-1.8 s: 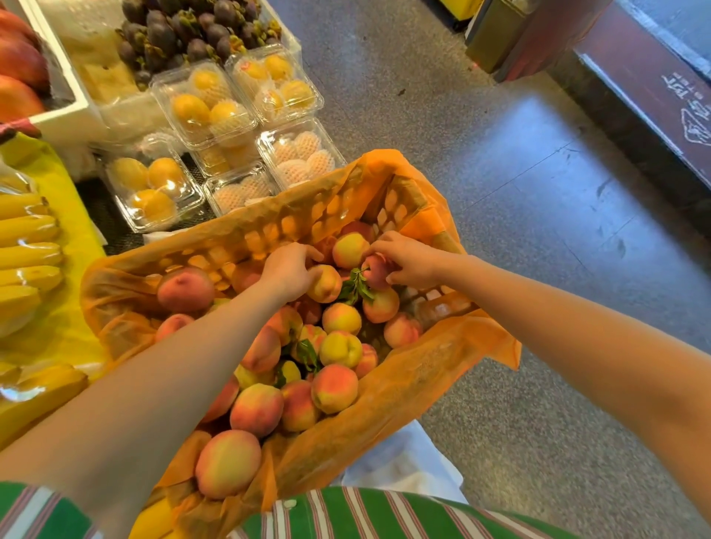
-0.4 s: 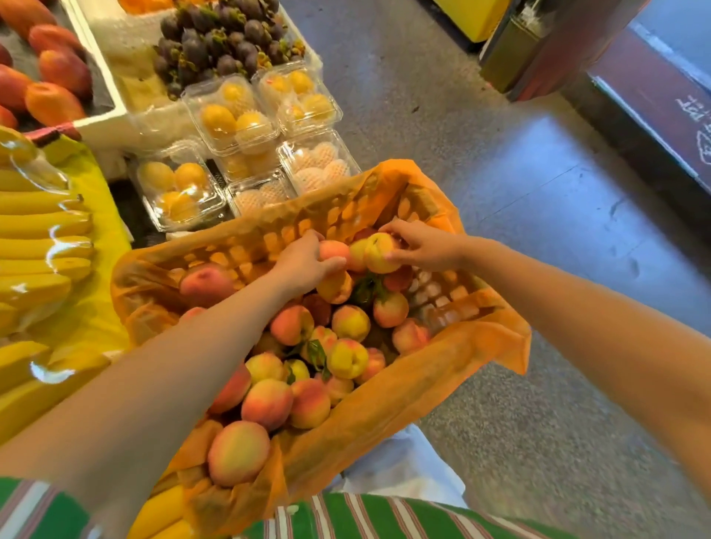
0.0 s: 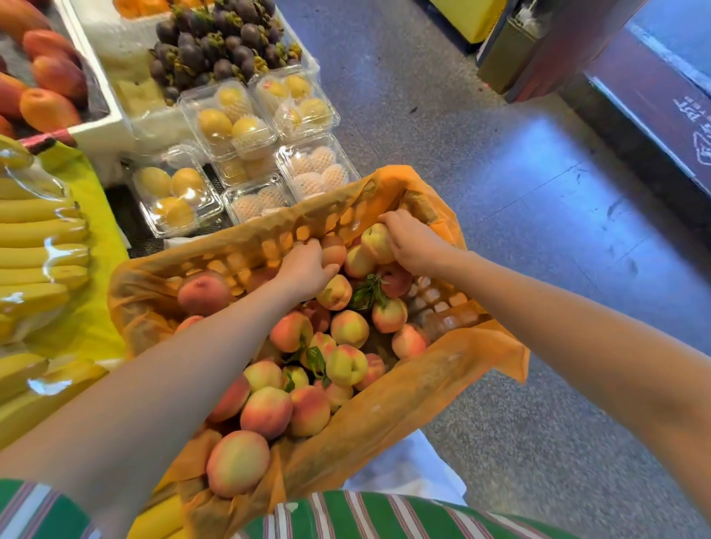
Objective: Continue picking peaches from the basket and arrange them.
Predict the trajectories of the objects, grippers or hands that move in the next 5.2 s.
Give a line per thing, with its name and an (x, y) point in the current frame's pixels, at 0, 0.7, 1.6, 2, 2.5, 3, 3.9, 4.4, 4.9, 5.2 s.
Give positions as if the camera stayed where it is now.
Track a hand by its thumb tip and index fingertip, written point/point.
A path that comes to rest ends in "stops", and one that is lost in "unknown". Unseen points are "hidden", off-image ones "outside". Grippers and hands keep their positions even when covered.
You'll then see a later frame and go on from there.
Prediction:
yellow blushed peach: (229, 398) (230, 393) (269, 331) (316, 294) (358, 305) (366, 302) stops
dark red peach: (267, 412) (270, 406) (320, 334) (378, 291) (419, 326) (422, 318) stops
large pink and yellow peach: (238, 463) (238, 463) (238, 463) (238, 463) (238, 463) (238, 463) (245, 459) (287, 352) (331, 303) (355, 316)
yellow and red peach: (308, 410) (308, 410) (308, 410) (308, 410) (308, 410) (308, 410) (301, 408) (362, 339) (408, 333) (414, 347)
left hand: (336, 262)/(317, 251) (236, 418)/(249, 375) (270, 343)/(277, 314) (329, 298)/(336, 276) (368, 321)/(359, 284) (363, 304)/(364, 277) (262, 477)/(262, 423) (287, 347)/(299, 332) (355, 312)/(351, 289) (365, 335)/(366, 297)
right hand: (386, 238)/(381, 218) (284, 417)/(266, 382) (321, 330)/(313, 334) (378, 276)/(363, 289) (401, 328)/(413, 308) (417, 317)/(405, 309) (300, 417)/(295, 384) (351, 318)/(345, 335) (403, 336)/(390, 314) (412, 354)/(405, 329)

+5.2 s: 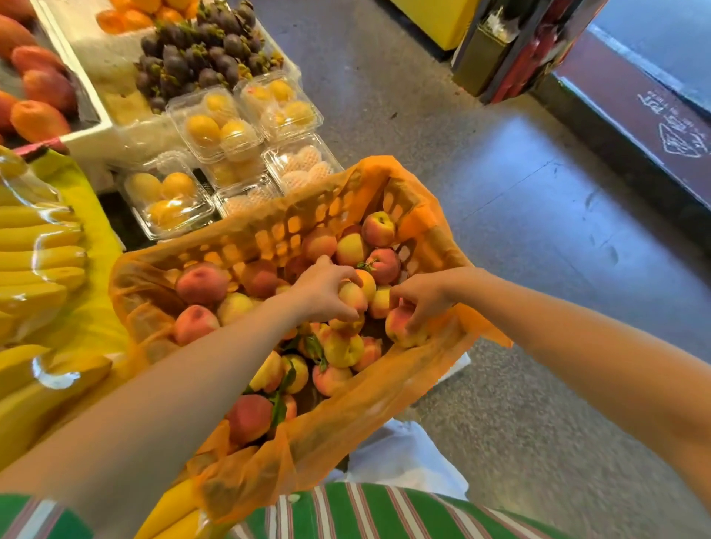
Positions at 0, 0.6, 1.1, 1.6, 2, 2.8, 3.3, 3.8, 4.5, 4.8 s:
large pink and yellow peach: (349, 300) (359, 318) stops
yellow and red peach: (407, 326) (388, 331) stops
large red peach: (202, 283) (202, 283) (202, 283) (204, 285) (269, 280) (369, 281) (393, 296) stops
pink-red peach: (196, 325) (196, 325) (196, 325) (196, 325) (207, 324) (289, 275) (334, 273) (352, 248) (343, 231) (347, 222)
left hand: (359, 316)/(358, 282) (368, 325)/(366, 292) (203, 292)/(187, 284) (158, 301)/(132, 260) (235, 339)/(204, 303) (295, 271)/(301, 260) (341, 272)/(338, 271) (313, 261)/(311, 261) (231, 300)/(232, 289) (183, 306)/(183, 278)
right hand: (405, 333)/(398, 310) (397, 323)/(383, 305) (251, 309)/(245, 291) (189, 285)/(221, 285) (263, 253)/(261, 294) (365, 289)/(355, 270) (391, 305)/(373, 276) (349, 269)/(341, 228) (349, 230)/(337, 211) (265, 307)/(244, 284)

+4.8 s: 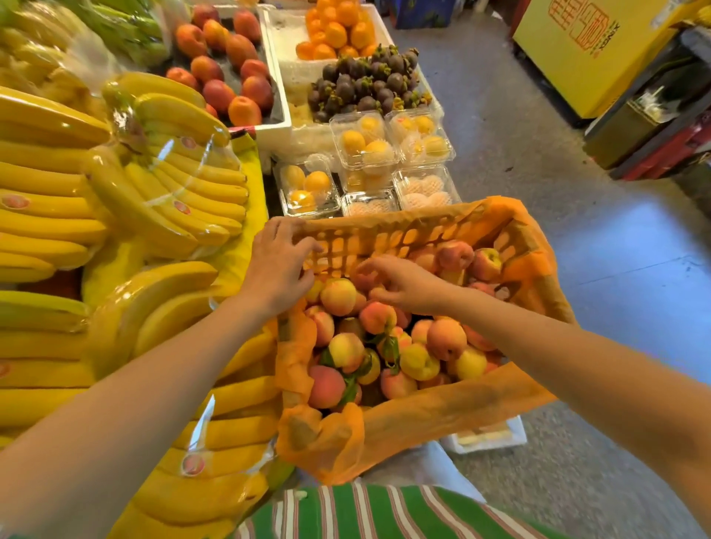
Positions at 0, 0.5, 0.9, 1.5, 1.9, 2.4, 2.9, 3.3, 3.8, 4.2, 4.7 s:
yellow-green blushed peach: (339, 296) (351, 292) (354, 284) (346, 277) (383, 273) (420, 296) (453, 288) (503, 291) (508, 295) stops
red peach with leaf: (377, 317) (377, 317) (377, 317) (385, 306) (427, 293) (505, 325) (521, 352) stops
yellow peach with leaves: (345, 351) (345, 351) (345, 351) (345, 351) (345, 351) (345, 351) (345, 351) (345, 351) (345, 351) (353, 356) (360, 274)
left hand: (310, 272)/(318, 250) (323, 280)/(326, 254) (366, 304)/(357, 268) (358, 294)/(353, 257) (390, 271)/(393, 261) (437, 298)/(429, 285) (469, 295)/(452, 273) (506, 292)/(493, 271) (377, 333)/(375, 321) (349, 376)/(356, 333) (381, 278)/(362, 277)
right hand: (371, 296)/(359, 271) (339, 294)/(350, 278) (374, 264)/(370, 296) (378, 291)/(377, 297) (431, 268)/(416, 296) (512, 345)/(489, 307) (537, 355)/(519, 351) (518, 299)/(516, 279) (436, 294)/(429, 288) (409, 337)/(400, 325) (397, 311)/(392, 307)

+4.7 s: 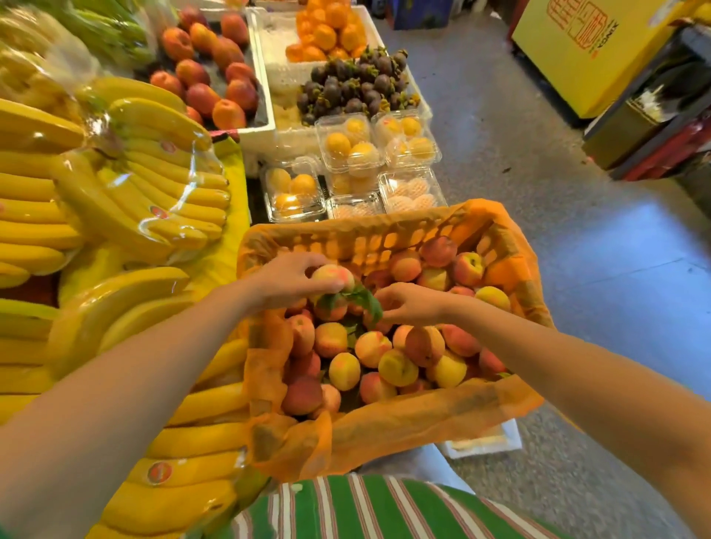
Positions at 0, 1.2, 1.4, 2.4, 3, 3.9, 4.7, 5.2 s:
yellow peach with leaves: (331, 280) (316, 267) (329, 278) (387, 314) (390, 325) stops
dark red peach: (378, 317) (370, 305) (396, 303) (450, 370) (456, 373) stops
red and pale green peach: (302, 395) (302, 395) (302, 395) (302, 395) (302, 395) (311, 387) (280, 289) (280, 289)
left hand: (351, 285)/(336, 283) (339, 279)/(332, 255) (345, 305)/(347, 264) (395, 333)/(381, 299) (389, 327)/(382, 308) (287, 304)/(291, 295) (290, 306)/(287, 264) (288, 304)/(286, 265)
right hand: (373, 317)/(370, 313) (368, 305)/(367, 301) (392, 326)/(386, 287) (449, 380)/(443, 349) (441, 346)/(440, 327) (303, 390)/(308, 360) (331, 361)/(347, 350) (335, 384)/(338, 344)

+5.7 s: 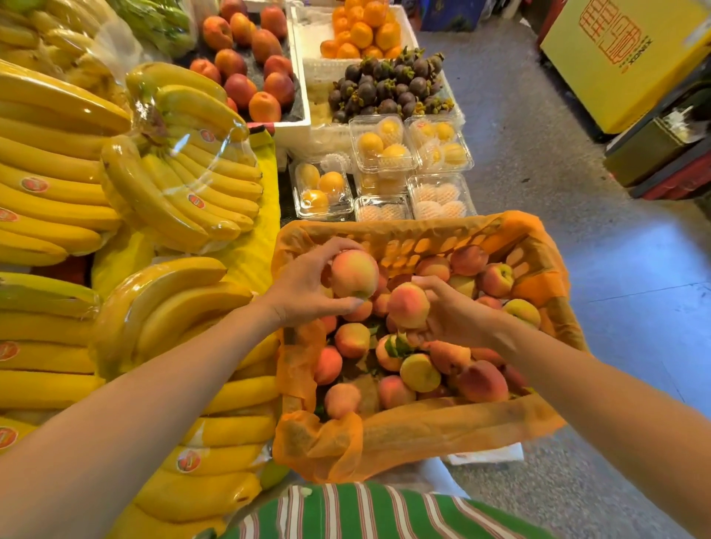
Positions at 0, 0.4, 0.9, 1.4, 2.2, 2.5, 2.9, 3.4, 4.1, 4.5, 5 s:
red and pale green peach: (353, 275) (399, 294) (408, 296) (421, 291) (403, 288) (396, 291) stops
yellow and red peach: (408, 306) (441, 311) (485, 309) (466, 293) (452, 291) stops
pink and pale green peach: (352, 339) (352, 339) (352, 339) (352, 339) (352, 339) (352, 339) (352, 339) (351, 344) (345, 314) (317, 313) (319, 311)
left hand: (367, 299)/(364, 250) (403, 327)/(421, 276) (430, 294)/(423, 276) (444, 301)/(433, 274) (413, 289)/(400, 261) (390, 283)/(388, 266) (325, 296)/(325, 288) (317, 299)/(324, 295) (354, 340)/(350, 286) (329, 337)/(324, 285) (328, 335)/(324, 285)
right hand: (405, 282)/(391, 312) (441, 336)/(430, 290) (478, 323)/(485, 287) (468, 302)/(465, 269) (455, 297)/(448, 276) (440, 294)/(432, 266) (359, 353)/(355, 324) (349, 359)/(345, 322) (352, 285)/(340, 321) (335, 410)/(333, 389) (349, 396)/(335, 367)

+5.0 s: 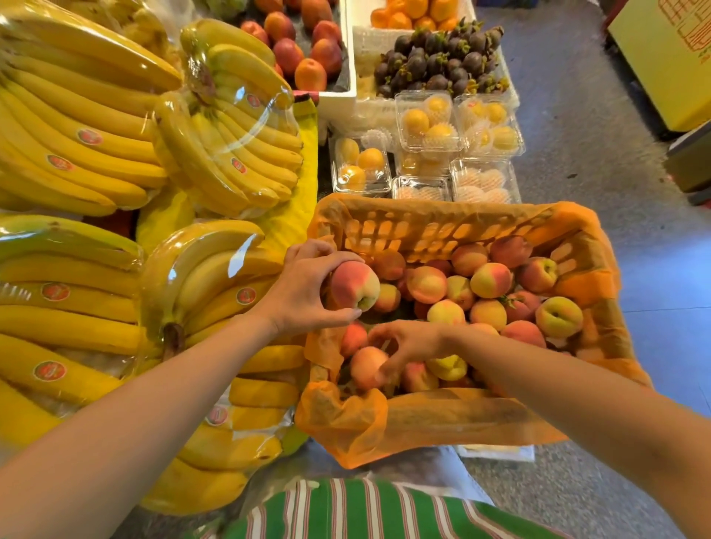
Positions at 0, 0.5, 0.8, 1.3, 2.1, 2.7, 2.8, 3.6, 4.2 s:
pink and pale green peach: (353, 286) (381, 261) (441, 283) (472, 293) (462, 284) (454, 281) stops
pink peach with leaf: (370, 368) (431, 315) (518, 305) (540, 292) (524, 279) (531, 285) stops
dusky red peach: hidden hidden hidden hidden hidden hidden hidden (377, 271) (340, 265)
left hand: (361, 311)/(359, 261) (389, 285)/(384, 236) (453, 306)/(452, 264) (470, 317)/(476, 272) (451, 297)/(451, 263) (340, 262)/(349, 236) (338, 259)/(350, 232) (384, 293)/(378, 239) (350, 266)/(341, 252)
right hand: (373, 374)/(360, 345) (435, 329)/(423, 291) (521, 276)/(500, 291) (532, 308)/(542, 266) (509, 261)/(507, 246) (352, 294)/(363, 270) (347, 289)/(358, 259) (385, 241)/(371, 303) (347, 361)/(339, 315)

